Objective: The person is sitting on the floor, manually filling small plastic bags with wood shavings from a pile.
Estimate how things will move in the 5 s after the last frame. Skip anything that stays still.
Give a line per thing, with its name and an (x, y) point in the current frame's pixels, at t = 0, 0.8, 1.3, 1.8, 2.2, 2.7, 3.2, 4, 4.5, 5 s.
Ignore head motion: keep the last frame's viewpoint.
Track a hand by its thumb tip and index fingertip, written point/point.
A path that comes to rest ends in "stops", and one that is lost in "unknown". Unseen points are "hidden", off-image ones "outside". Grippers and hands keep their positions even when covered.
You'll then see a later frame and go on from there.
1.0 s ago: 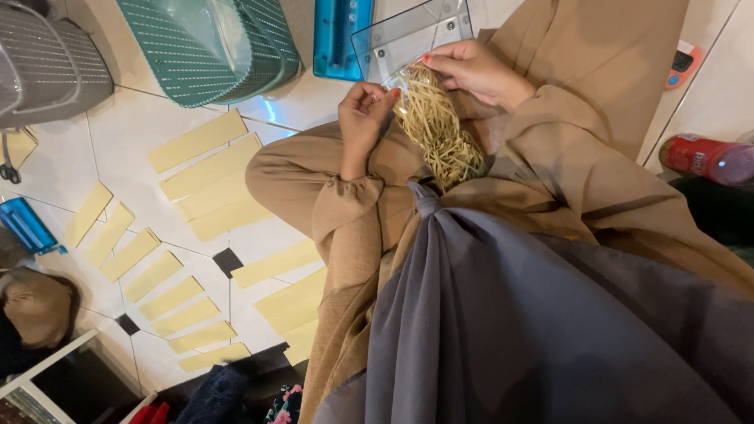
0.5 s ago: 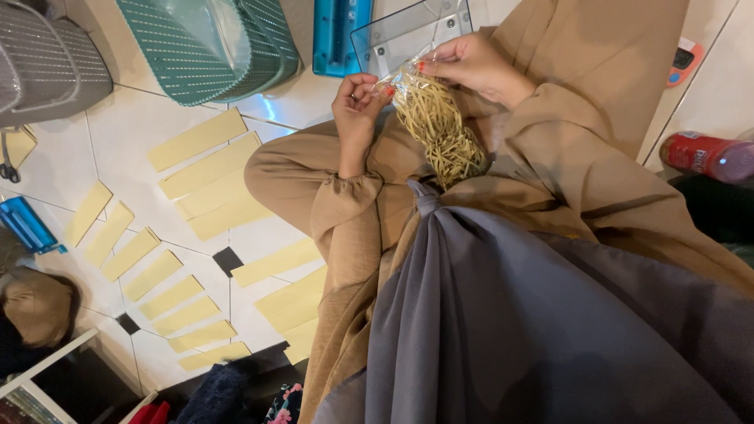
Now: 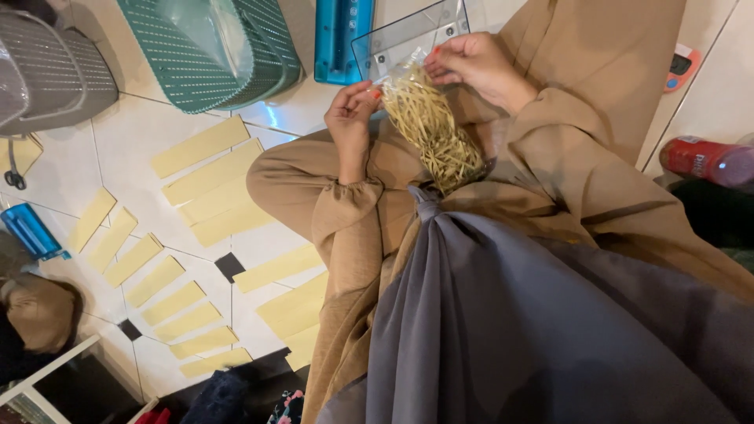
clear plastic bag of yellow shreds: (429, 127) (427, 65) hidden hidden hidden hidden hidden hidden hidden hidden
clear plastic shredder bin: (410, 39) (410, 39) (410, 39) outside outside (401, 46) (407, 61) (412, 55) (409, 53) (398, 75)
blue hand-crank shredder top: (343, 38) (343, 38) (343, 38) (337, 17) (326, 20) (314, 29) (391, 41) (401, 40) stops
left hand: (375, 94)/(370, 84) (424, 121)/(419, 107) (312, 30)/(292, 17) (365, 45)/(303, 12) (350, 46)/(295, 25) (347, 67)/(278, 22) (392, 97)/(353, 21) (398, 96)/(366, 15) stops
right hand: (432, 58)/(425, 61) (467, 2)/(465, 0) outside (478, 1)/outside outside outside outside outside outside (409, 30)/outside

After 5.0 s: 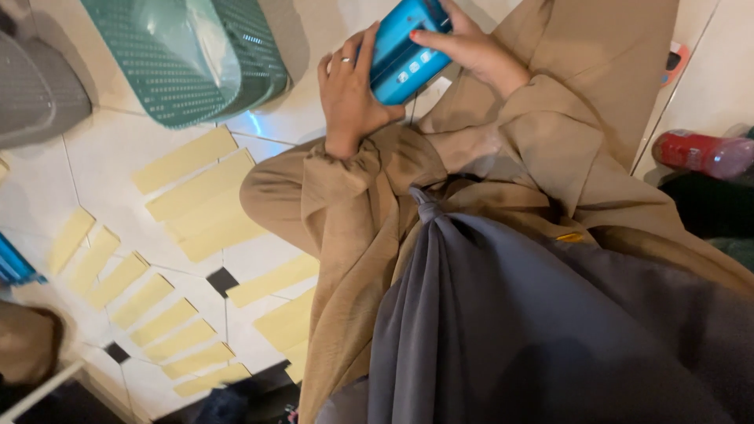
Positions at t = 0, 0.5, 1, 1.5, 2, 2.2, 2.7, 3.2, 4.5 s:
blue hand-crank shredder top: (408, 51) (383, 84) (375, 85) (356, 65) (353, 69) (372, 73) (383, 87) stops
stack of yellow paper strips: (184, 160) (184, 160) (184, 160) (183, 160) (184, 164) (137, 181) (340, 206) (465, 185) (461, 178)
left hand: (398, 105)/(376, 26) (386, 138)/(359, 97) (231, 198)/(224, 194) (244, 136)/(216, 143) (200, 152)/(207, 156) (159, 181)/(150, 179) (307, 237)/(265, 229) (393, 194)/(391, 225) (391, 200)/(363, 160)
right hand: (414, 37)/outside (418, 35)/(421, 3) (421, 33)/(421, 5) (424, 29)/(424, 11) (425, 32)/(423, 6) (429, 32)/outside (484, 19)/(482, 30) (541, 181)/(525, 155) (470, 83)/(470, 55)

